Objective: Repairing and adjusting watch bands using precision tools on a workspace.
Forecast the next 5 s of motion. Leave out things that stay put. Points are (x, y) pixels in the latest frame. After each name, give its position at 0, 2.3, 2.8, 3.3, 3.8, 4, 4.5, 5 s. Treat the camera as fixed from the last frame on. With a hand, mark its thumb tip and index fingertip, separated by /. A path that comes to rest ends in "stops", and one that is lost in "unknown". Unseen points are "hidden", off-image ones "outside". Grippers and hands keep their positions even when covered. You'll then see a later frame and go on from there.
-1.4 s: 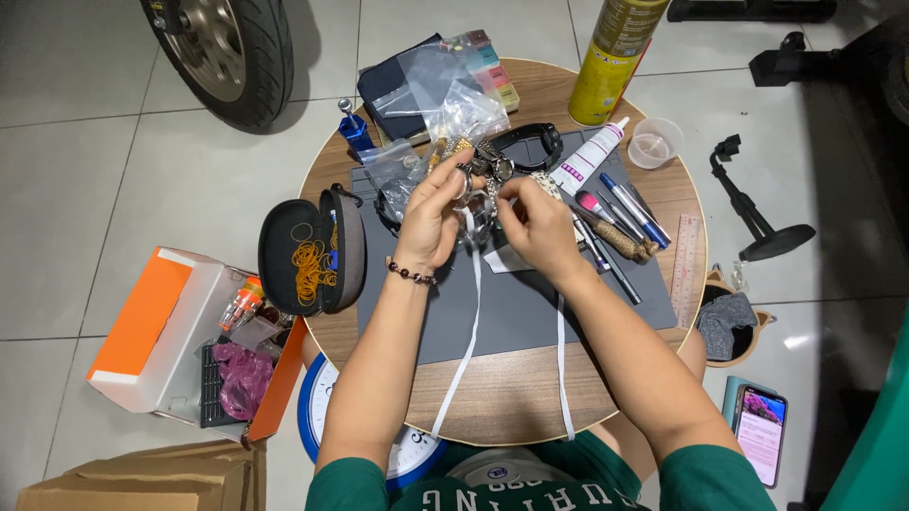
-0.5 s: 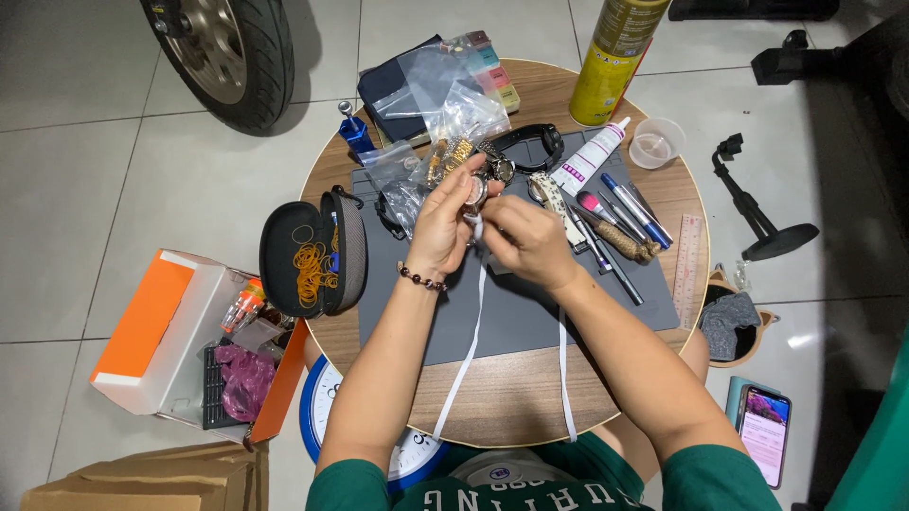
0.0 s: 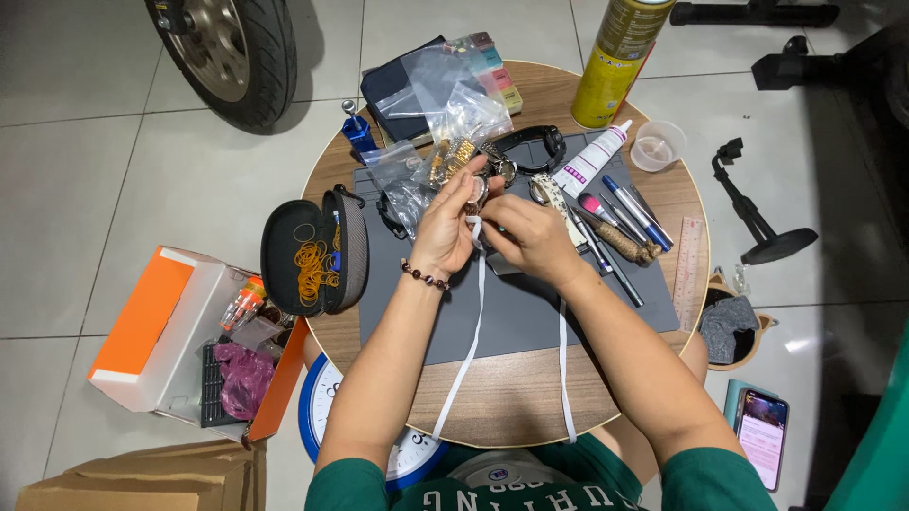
silver metal-band wristwatch: (476, 192) (451, 159) (443, 164) (412, 172) (397, 165) (403, 163) (471, 182) (481, 198)
long white strap: (480, 277) hidden hidden hidden (482, 88) (458, 84) (468, 66) (481, 87)
left hand: (469, 179)/(480, 159) (444, 167)/(446, 142) (421, 152)/(442, 140) (387, 154)/(406, 148) (373, 149)/(390, 146) (379, 148)/(396, 146) (452, 161)/(470, 162) (463, 159)/(480, 173)

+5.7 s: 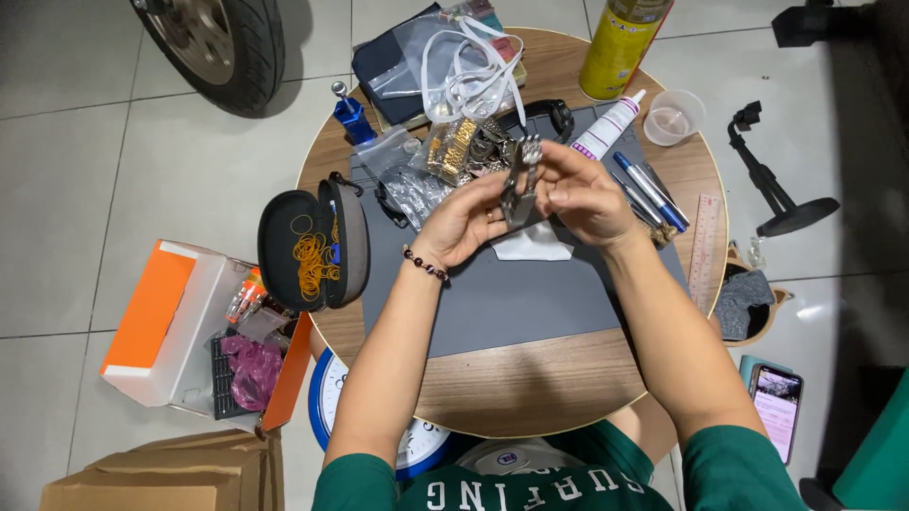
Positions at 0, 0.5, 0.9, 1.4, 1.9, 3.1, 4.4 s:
silver metal-band wristwatch: (520, 182) (527, 175) (517, 175) (503, 178) (466, 157) (505, 185) (418, 175)
left hand: (501, 180)/(520, 171) (512, 198)/(516, 173) (503, 184)/(513, 167) (482, 179)/(494, 155) (457, 163)/(456, 127) (498, 191)/(507, 160) (404, 150)/(420, 140)
right hand: (555, 199)/(532, 143) (552, 200)/(534, 132) (544, 211)/(525, 132) (536, 211)/(516, 149) (493, 236)/(470, 190) (566, 188)/(539, 172) (716, 486)/(757, 481)

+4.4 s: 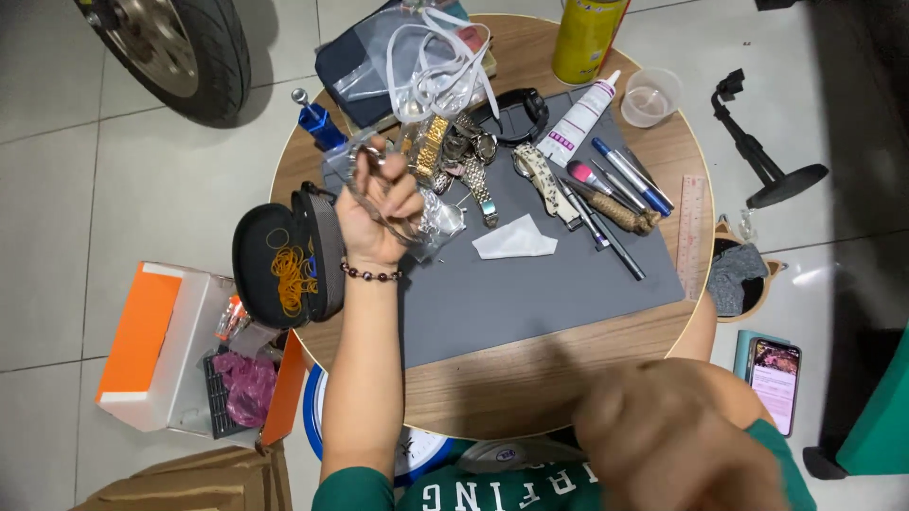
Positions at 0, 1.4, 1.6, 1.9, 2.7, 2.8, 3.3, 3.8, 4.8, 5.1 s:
silver metal-band wristwatch: (382, 185) (411, 191) (419, 194) (421, 193) (442, 205) (441, 206) (427, 191) (452, 152) (430, 180) (420, 183)
thin metal tweezers: hidden hidden hidden hidden (540, 178) (509, 171) (462, 212) (490, 169) hidden hidden
left hand: (366, 160)/(380, 149) (403, 166)/(428, 148) (409, 165)/(436, 147) (410, 165)/(437, 148) (419, 166)/(451, 147) (413, 163)/(451, 143) (367, 158)/(430, 136) (456, 179)/(452, 142) (431, 174)/(439, 144) (418, 174)/(422, 151)
right hand: outside/(734, 500) (625, 196)/(628, 190) (622, 201)/(628, 197) (622, 203)/(629, 195) (541, 186)/(537, 177) (515, 176)/(512, 162) (441, 223)/(460, 221) (476, 174)/(482, 186) (599, 192)/(604, 190) (599, 196)/(599, 187)

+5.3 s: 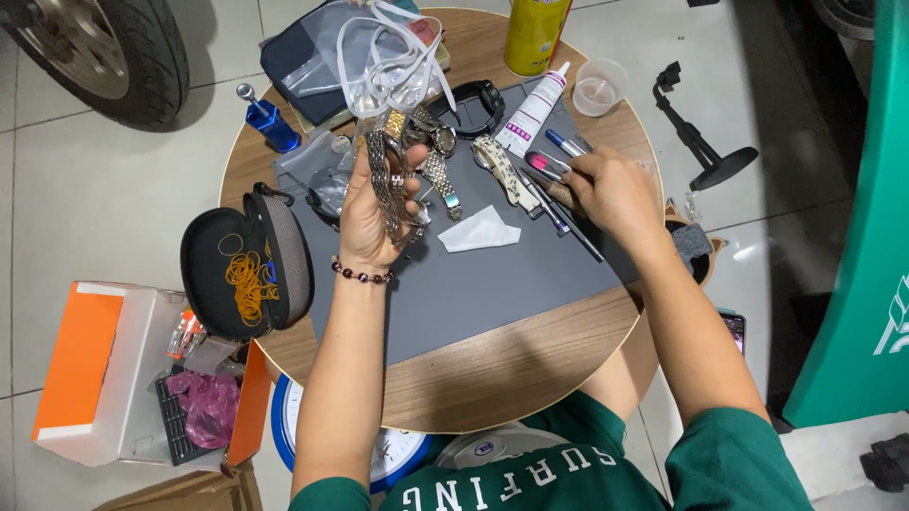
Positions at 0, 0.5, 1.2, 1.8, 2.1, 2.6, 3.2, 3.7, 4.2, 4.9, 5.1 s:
silver metal-band wristwatch: (386, 177) (404, 186) (400, 204) (381, 181) (377, 184) (407, 175) (412, 177) (425, 181) stops
silver precision screwdriver: (250, 99) (250, 99) (248, 99) (367, 74) (405, 88) (501, 90) (500, 131) (515, 136) (507, 144) (507, 144) (513, 138)
left hand: (385, 169)/(387, 141) (398, 169)/(401, 144) (384, 162)/(397, 158) (368, 161)/(388, 138) (366, 160)/(381, 148) (392, 159)/(407, 140) (396, 157)/(413, 137) (413, 162)/(432, 145) (415, 162)/(436, 148) stops
right hand: (569, 180)/(568, 172) (574, 179)/(571, 164) (243, 118)/(217, 88) (374, 21)/(367, 14) (411, 47)/(405, 39) (488, 80)/(493, 65) (458, 141)/(461, 133) (471, 137)/(474, 135) (466, 143)/(471, 144) stops

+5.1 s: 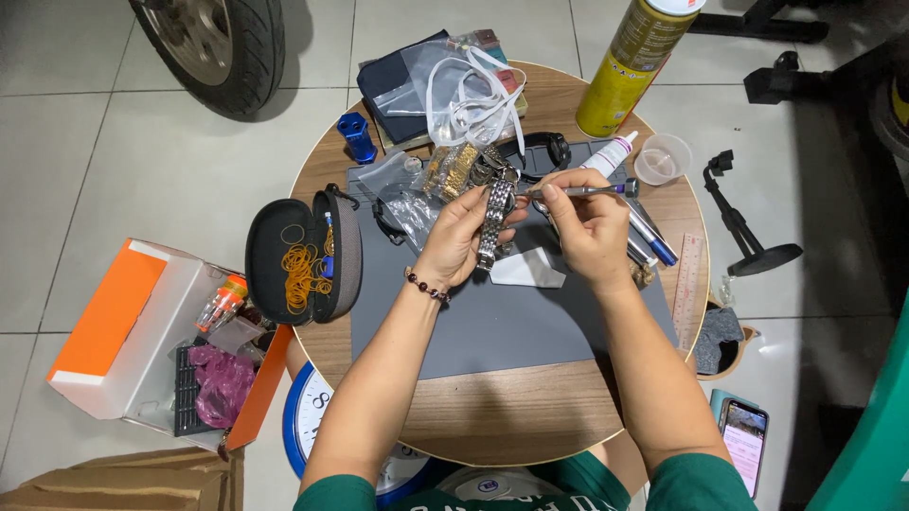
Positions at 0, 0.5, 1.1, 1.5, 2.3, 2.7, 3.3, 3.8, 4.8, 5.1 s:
silver metal-band wristwatch: (494, 217) (483, 208) (477, 212) (510, 231) (485, 250) (477, 221) (400, 191) (397, 189) (445, 190) (525, 230)
silver precision screwdriver: (585, 190) (615, 171) (621, 168) (436, 82) (353, 91) (350, 95) (352, 109) stops
knife with twine-wrapped handle: (641, 270) (641, 270) (641, 270) (641, 270) (641, 270) (641, 270) (641, 270) (641, 270) (629, 249) (628, 250)
left hand: (491, 195)/(511, 187) (473, 188)/(496, 163) (465, 190)/(485, 157) (512, 216)/(527, 202) (496, 206)/(504, 194) (474, 200)/(487, 191) (387, 172)/(403, 145) (381, 164)/(395, 137) (434, 169)/(450, 148) (520, 215)/(533, 183)
right hand: (548, 185)/(549, 188) (585, 161)/(582, 168) (596, 156)/(590, 164) (390, 96)/(406, 117) (340, 110)/(357, 106) (339, 105)/(350, 92) (639, 153)/(638, 154) (636, 256)/(642, 252) (636, 270)/(657, 264) (628, 272)/(656, 253)

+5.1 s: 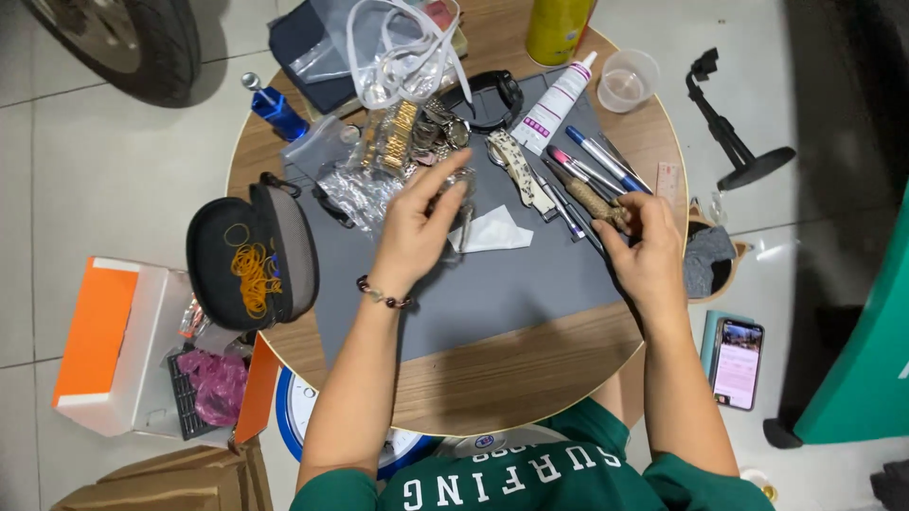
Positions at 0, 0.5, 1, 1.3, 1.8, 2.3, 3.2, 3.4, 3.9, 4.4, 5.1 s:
silver metal-band wristwatch: (462, 210) (454, 279) (430, 290) (361, 240) (366, 202) (363, 203) stops
gold watch in clear plastic bag: (393, 135) (393, 135) (393, 135) (393, 135) (393, 135) (405, 134) (429, 83) (438, 103) stops
two-tone metal wristwatch: hidden hidden hidden hidden hidden hidden hidden hidden (390, 156) (381, 119) (357, 134)
left hand: (459, 189)/(467, 150) (468, 251)/(473, 234) (424, 274)/(431, 261) (362, 235)/(376, 217) (348, 193)/(363, 167) (403, 181)/(395, 120) (410, 85)/(417, 78) (421, 124)/(426, 97) (375, 163)/(377, 150) (376, 129)/(364, 122) (342, 149)/(355, 126)
right hand: (595, 224)/(623, 200) (593, 227)/(614, 203) (593, 227)/(610, 211) (595, 230)/(613, 212) (594, 230)/(610, 210) (599, 231)/(612, 217) stops

